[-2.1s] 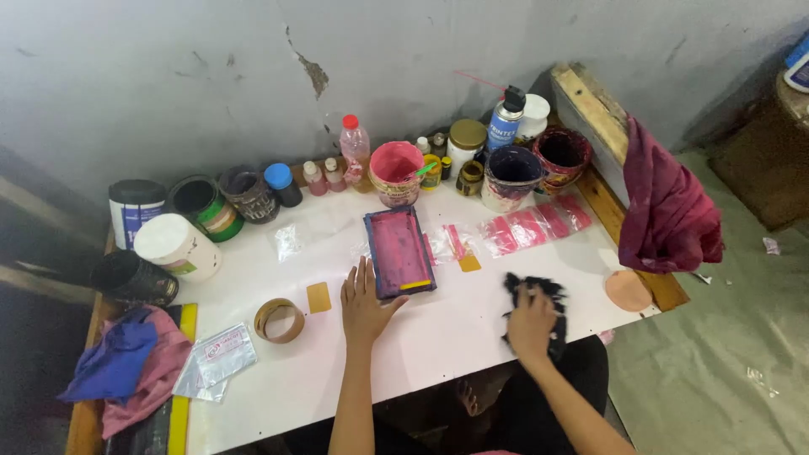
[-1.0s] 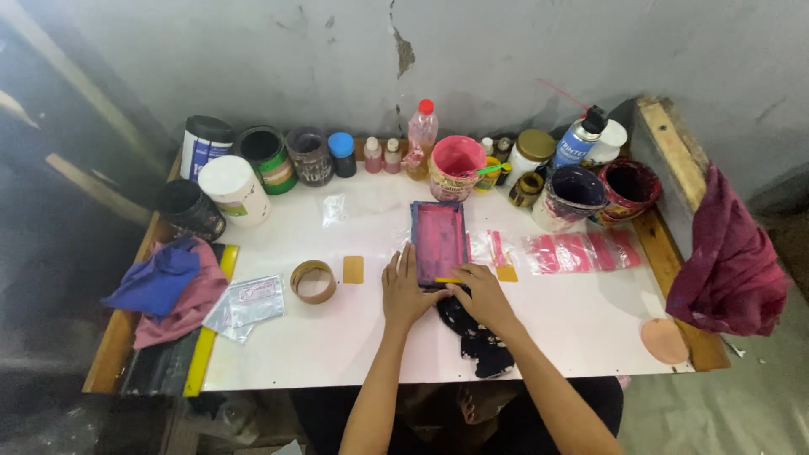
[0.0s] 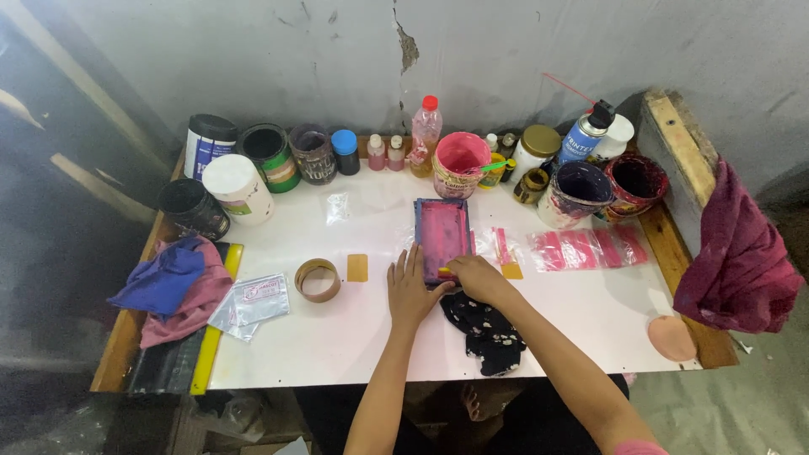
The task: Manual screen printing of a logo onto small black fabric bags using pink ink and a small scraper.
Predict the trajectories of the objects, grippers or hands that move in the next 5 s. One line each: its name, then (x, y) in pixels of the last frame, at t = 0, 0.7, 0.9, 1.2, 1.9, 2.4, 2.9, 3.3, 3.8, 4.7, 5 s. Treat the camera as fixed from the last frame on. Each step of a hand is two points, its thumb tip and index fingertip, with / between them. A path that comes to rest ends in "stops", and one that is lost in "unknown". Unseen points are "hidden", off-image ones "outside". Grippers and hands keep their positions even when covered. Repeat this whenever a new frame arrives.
small yellow scraper: (446, 270) (454, 234) (447, 228) (432, 235) (435, 229) (430, 223) (439, 229) (437, 235) (444, 232) (439, 213) (439, 224)
right hand: (455, 274)/(450, 274) (454, 238)/(457, 247) (443, 231)/(452, 240) (427, 235)/(435, 242) (434, 224)/(441, 228) (424, 223)/(432, 228) (437, 231)/(442, 234) (431, 236)/(443, 240) (436, 235)/(448, 239) (443, 214)/(442, 218) (443, 224)/(439, 225)

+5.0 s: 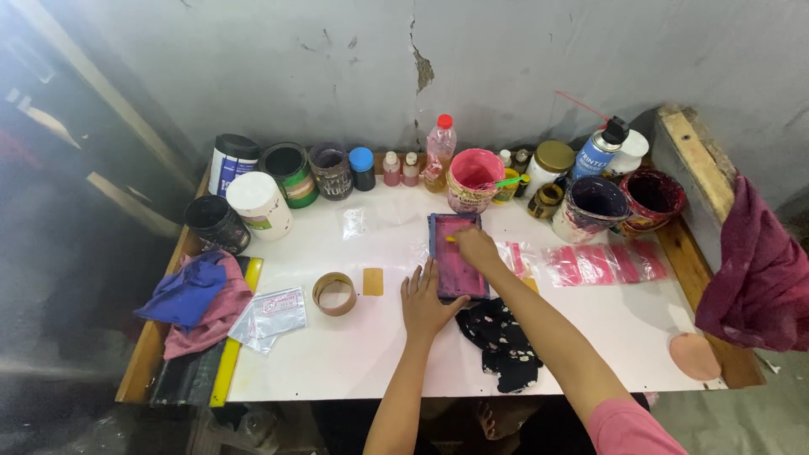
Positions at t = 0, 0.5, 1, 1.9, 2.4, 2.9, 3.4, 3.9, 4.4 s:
small yellow scraper: (453, 239) (452, 273) (460, 233) (460, 280) (451, 227) (456, 281) (449, 219) (444, 252) (453, 273)
right hand: (457, 239)/(452, 240) (455, 274)/(451, 272) (467, 239)/(461, 238) (463, 291)/(467, 289) (455, 231)/(454, 236) (458, 285)/(453, 283) (451, 223)/(443, 220) (450, 250)/(438, 247) (454, 281)/(446, 280)

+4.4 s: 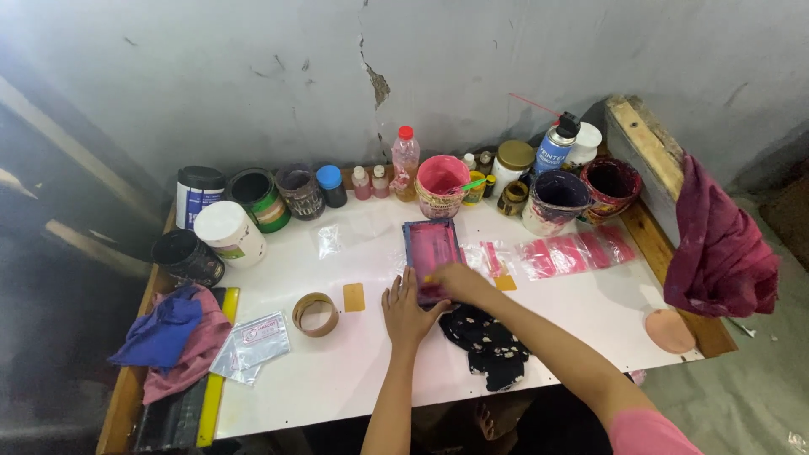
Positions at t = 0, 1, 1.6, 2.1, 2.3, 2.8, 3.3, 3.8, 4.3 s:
small yellow scraper: (431, 279) (438, 275) (433, 292) (438, 277) (446, 254) (417, 257) (429, 235) (424, 244) (423, 257)
right hand: (433, 286)/(426, 287) (442, 277)/(434, 275) (440, 297)/(433, 296) (440, 283)/(433, 279) (446, 260)/(443, 259) (411, 257)/(420, 267) (430, 240)/(436, 243) (425, 247)/(424, 248) (429, 257)/(420, 256)

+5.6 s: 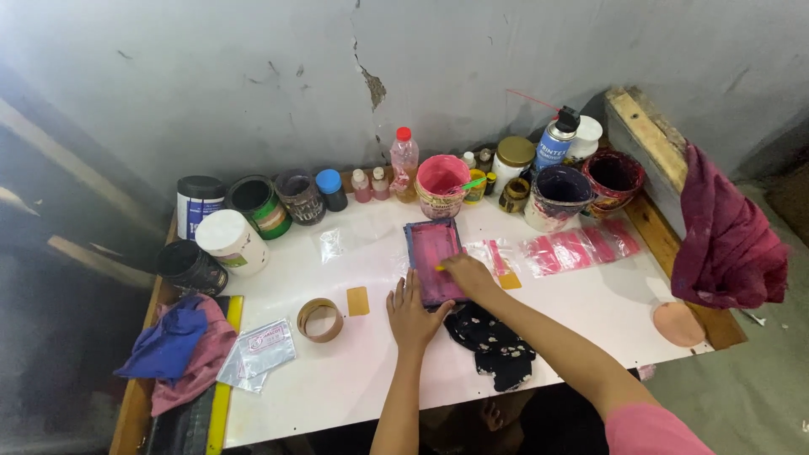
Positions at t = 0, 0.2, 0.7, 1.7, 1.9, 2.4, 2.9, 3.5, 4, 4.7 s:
small yellow scraper: (441, 268) (446, 287) (443, 286) (423, 252) (431, 241) (425, 235) (423, 230) (426, 243) (437, 293) (441, 257)
right hand: (449, 267)/(440, 265) (447, 293)/(445, 289) (445, 288)/(440, 286) (418, 259)/(423, 262) (431, 246)/(434, 247) (424, 244)/(427, 241) (419, 230)/(429, 237) (429, 241)/(428, 242) (436, 300)/(438, 298) (447, 256)/(438, 256)

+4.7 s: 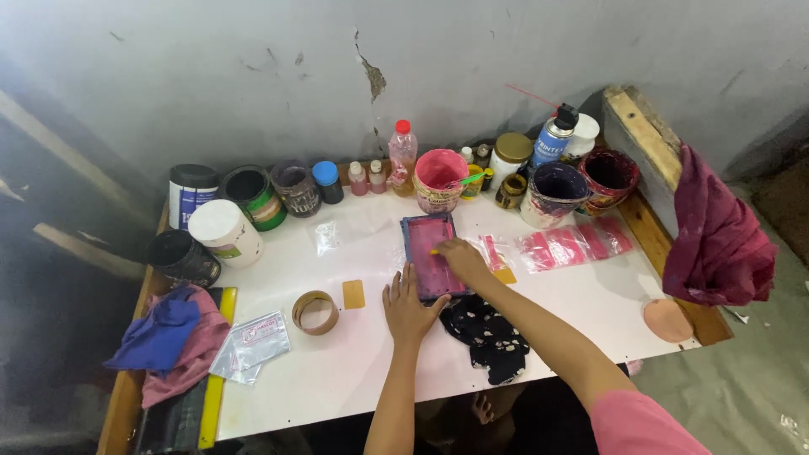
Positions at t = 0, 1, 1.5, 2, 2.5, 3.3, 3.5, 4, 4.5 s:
small yellow scraper: (436, 252) (415, 225) (421, 268) (430, 289) (431, 288) (430, 225) (433, 240) (443, 288) (441, 277)
left hand: (451, 298)/(412, 266) (450, 296)/(410, 264) (448, 298)/(410, 265) (420, 284)/(401, 254) (415, 252)/(413, 233) stops
right hand: (442, 251)/(434, 251) (419, 226)/(413, 226) (425, 269)/(421, 268) (436, 289)/(432, 289) (435, 285)/(430, 289) (434, 225)/(427, 225) (440, 240)/(431, 242) (451, 287)/(442, 288) (448, 270)/(437, 277)

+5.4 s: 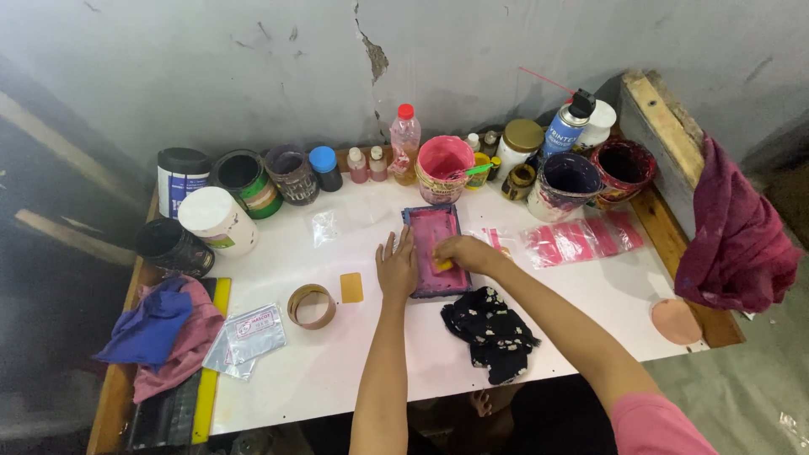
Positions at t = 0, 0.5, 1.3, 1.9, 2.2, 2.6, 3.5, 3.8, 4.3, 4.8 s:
small yellow scraper: (442, 264) (443, 248) (442, 241) (426, 217) (428, 253) (430, 282) (436, 255) (441, 281) (422, 228) (423, 244)
right hand: (444, 255)/(438, 264) (449, 245)/(437, 253) (445, 237)/(436, 244) (426, 220)/(423, 219) (432, 253)/(425, 252) (436, 282)/(427, 285) (444, 256)/(432, 253) (450, 283)/(437, 281) (424, 229)/(418, 225) (427, 244)/(416, 243)

